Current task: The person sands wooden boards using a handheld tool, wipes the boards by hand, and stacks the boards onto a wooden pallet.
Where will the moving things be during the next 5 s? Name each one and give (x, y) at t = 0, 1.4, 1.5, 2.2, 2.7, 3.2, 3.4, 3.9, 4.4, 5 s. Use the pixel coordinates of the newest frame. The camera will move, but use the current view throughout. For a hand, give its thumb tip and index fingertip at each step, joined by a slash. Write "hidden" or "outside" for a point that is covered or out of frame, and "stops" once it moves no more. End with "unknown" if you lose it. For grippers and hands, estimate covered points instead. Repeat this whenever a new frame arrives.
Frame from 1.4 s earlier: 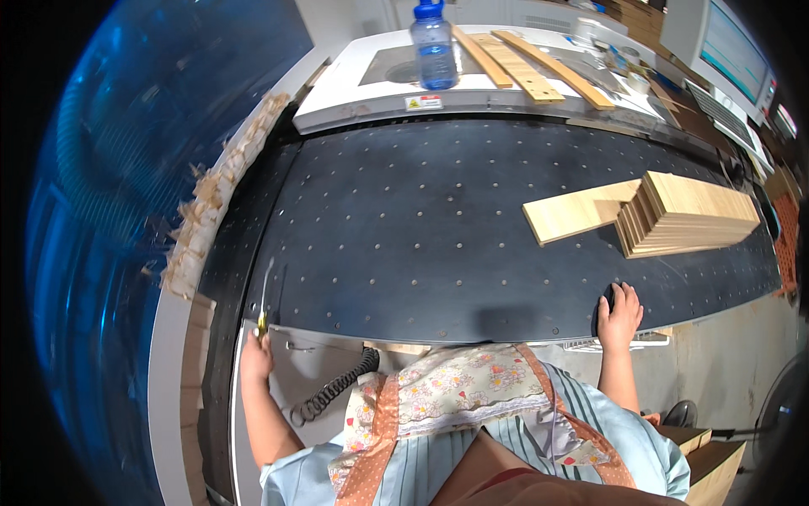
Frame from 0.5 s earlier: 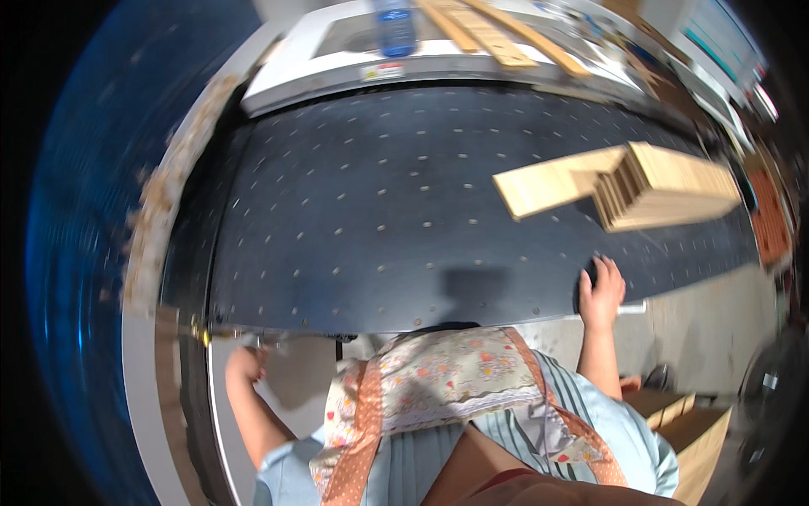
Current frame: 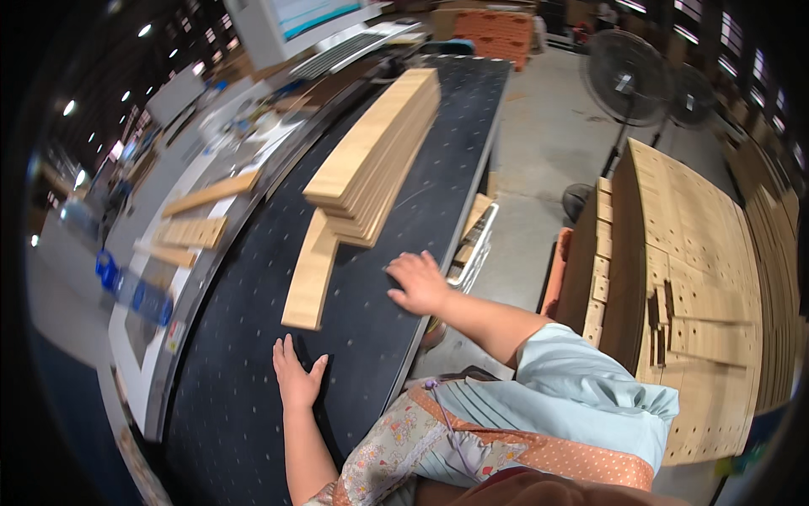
plain light wooden board: (312, 269) (285, 359) (278, 365) (264, 375) (262, 383) (222, 388) (219, 399) (187, 416) (197, 391) (179, 399)
wooden board with drilled holes: hidden (197, 332) (197, 332) (199, 328) (208, 333) (270, 431) (285, 450) (297, 397) stops
left hand: (320, 359)/(284, 337) (303, 457)/(268, 443) (304, 457)/(269, 443) (202, 373)/(187, 377) (199, 396)/(196, 397) (279, 499)/(269, 496) (291, 503)/outside (250, 472)/(229, 467) (214, 374)/(207, 369) (183, 395)/(180, 400)
right hand: (392, 294)/(389, 269) (367, 322)/(351, 295) (343, 356)/(312, 329) (311, 374)/(267, 353) (313, 379)/(272, 368) (263, 373)/(227, 360) (248, 390)/(220, 380) (258, 350)/(232, 339) (398, 325)/(391, 305) (397, 328)/(389, 309)

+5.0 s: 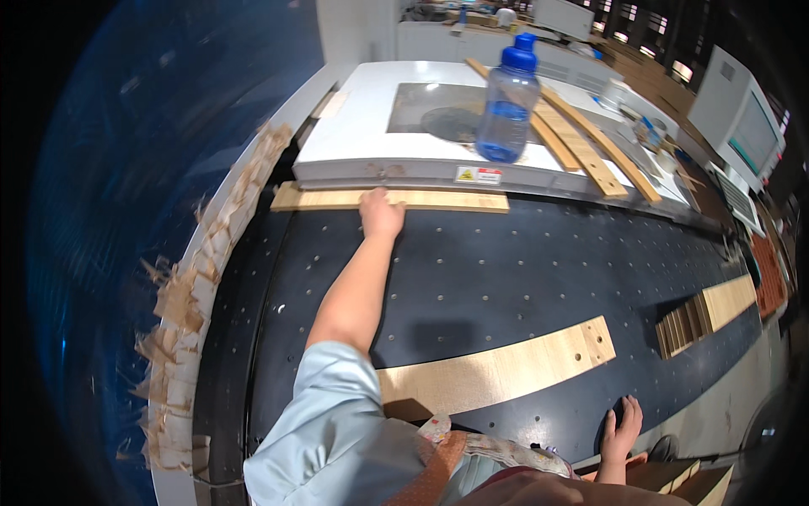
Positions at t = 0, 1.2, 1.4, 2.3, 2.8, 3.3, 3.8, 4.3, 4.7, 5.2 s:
plain light wooden board: (389, 200) (415, 197) (427, 196) hidden hidden hidden hidden hidden hidden hidden
wooden board with drilled holes: (490, 377) (490, 377) (490, 377) (490, 377) (550, 335) (521, 304) (499, 258) (534, 286) (535, 309) (530, 309)
left hand: (391, 201)/(380, 196) (376, 164)/(378, 167) (372, 164)/(378, 165) (466, 370)/(459, 315) (478, 383)/(483, 330) (429, 334)/(426, 315) (388, 284)/(382, 280) (426, 322)/(416, 311) (425, 338)/(416, 319) (419, 342)/(404, 318)
right hand: (611, 415)/(625, 400) (602, 413)/(617, 399) (599, 408)/(614, 396) (587, 403)/(600, 390) stops

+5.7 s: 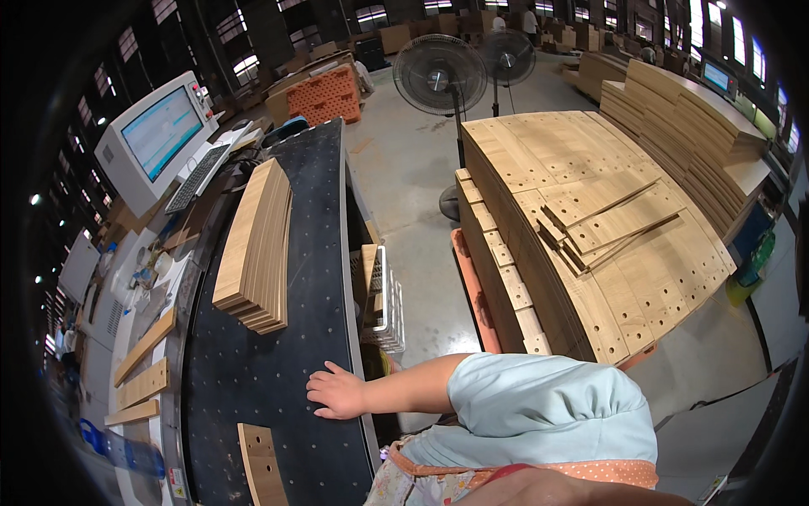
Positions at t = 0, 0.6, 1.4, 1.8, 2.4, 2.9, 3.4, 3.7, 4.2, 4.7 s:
wooden board with drilled holes: (262, 468) (262, 474) outside outside (189, 469) (208, 458) outside stops
right hand: (321, 414)/(314, 398) (327, 424)/(311, 406) outside outside (199, 451)/(186, 441) (214, 444)/(203, 434) (250, 497)/(237, 495) (243, 494)/(232, 496) (251, 498)/(230, 496) unknown

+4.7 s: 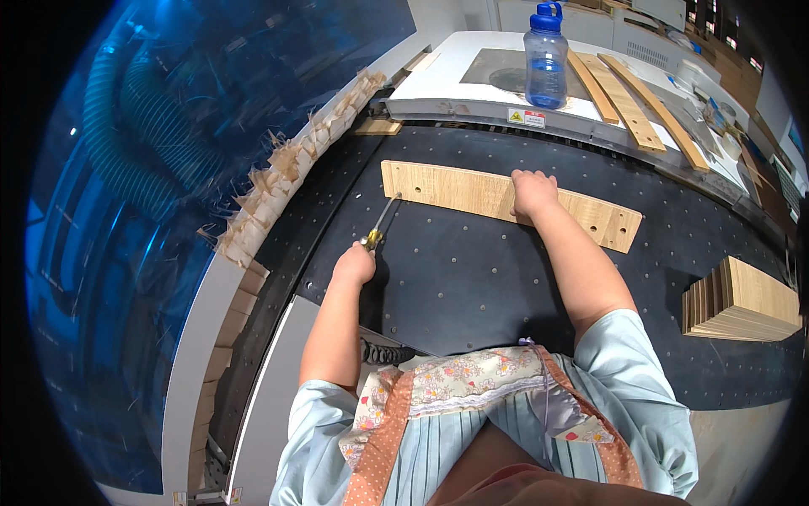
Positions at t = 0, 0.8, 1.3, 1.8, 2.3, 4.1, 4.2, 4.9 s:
air blow gun with yellow body and coiled hose: (373, 237) (368, 220) (424, 264) (409, 259) (409, 254) (418, 266) (419, 266) (362, 266)
wooden board with drilled holes: (505, 199) (506, 200) (483, 186) (566, 101) (568, 146) (569, 141) (569, 141) (587, 110)
left hand: (371, 252)/(358, 252) (368, 233)/(356, 236) (422, 278)/(411, 275) (408, 274)/(394, 270) (410, 268)/(396, 267) (414, 279)/(402, 278) (413, 279)/(402, 278) (365, 279)/(354, 276)

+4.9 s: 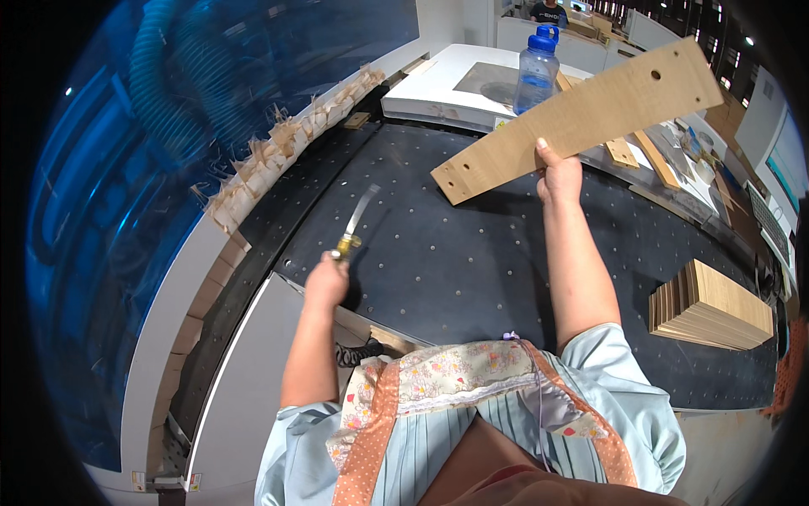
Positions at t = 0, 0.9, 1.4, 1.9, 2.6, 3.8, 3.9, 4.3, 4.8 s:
air blow gun with yellow body and coiled hose: (344, 245) (272, 271) stops
wooden board with drilled holes: (569, 121) (510, 92) (559, 112) (559, 94) outside hidden hidden hidden hidden
left hand: (343, 261)/(333, 258) (287, 277)/(278, 274) (293, 300)/(275, 288) (346, 274)/(337, 251) (516, 399)/(547, 408) (517, 382)/(531, 381) (517, 380)/(530, 380) (514, 388)/(533, 390) (528, 388)/(554, 383)
right hand: (537, 140)/(546, 130) (502, 111)/(507, 101) (547, 124)/(555, 112) (546, 176)/(556, 173) outside outside outside unknown

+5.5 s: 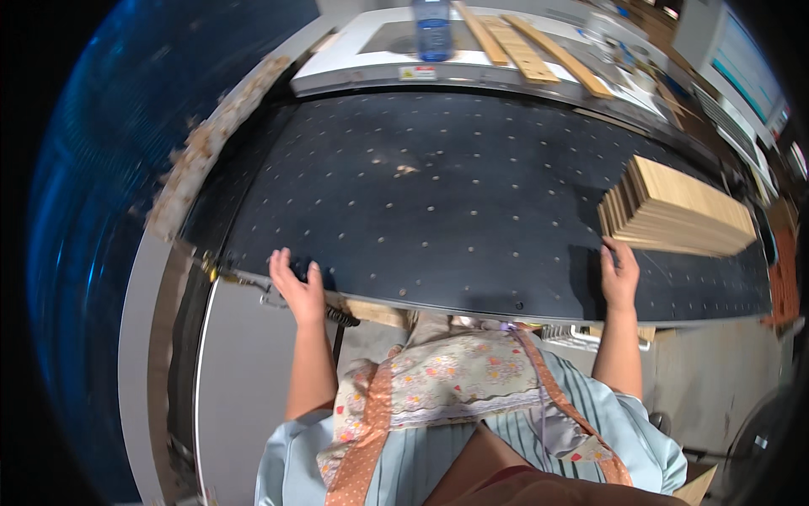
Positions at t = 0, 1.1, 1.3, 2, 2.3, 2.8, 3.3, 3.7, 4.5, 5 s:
air blow gun with yellow body and coiled hose: (212, 269) (307, 296) (226, 300) (212, 271) (200, 289) (206, 269) (202, 269) (202, 269) hidden hidden
plain light wooden board: (694, 195) (694, 195) (694, 195) (694, 195) (694, 195) (694, 195) (694, 195) (696, 201) (682, 195) (667, 182)
left hand: (307, 267)/(282, 253) (303, 312)/(288, 309) (234, 305)/(220, 304) (227, 271)/(223, 274) (222, 277)/(217, 278) (217, 272)/(209, 278) (343, 257)/(330, 239) (355, 261)/(347, 240) (557, 145)/(571, 162) (569, 143)/(574, 145)
right hand: (604, 250)/(606, 239) (588, 267)/(588, 259) (588, 266)/(587, 259) (590, 269)/(591, 262) (583, 264)/(584, 258) (593, 265)/(592, 258) (622, 237)/(623, 236) (652, 169)/(661, 161) (614, 194)/(628, 182) (609, 295)/(620, 289)

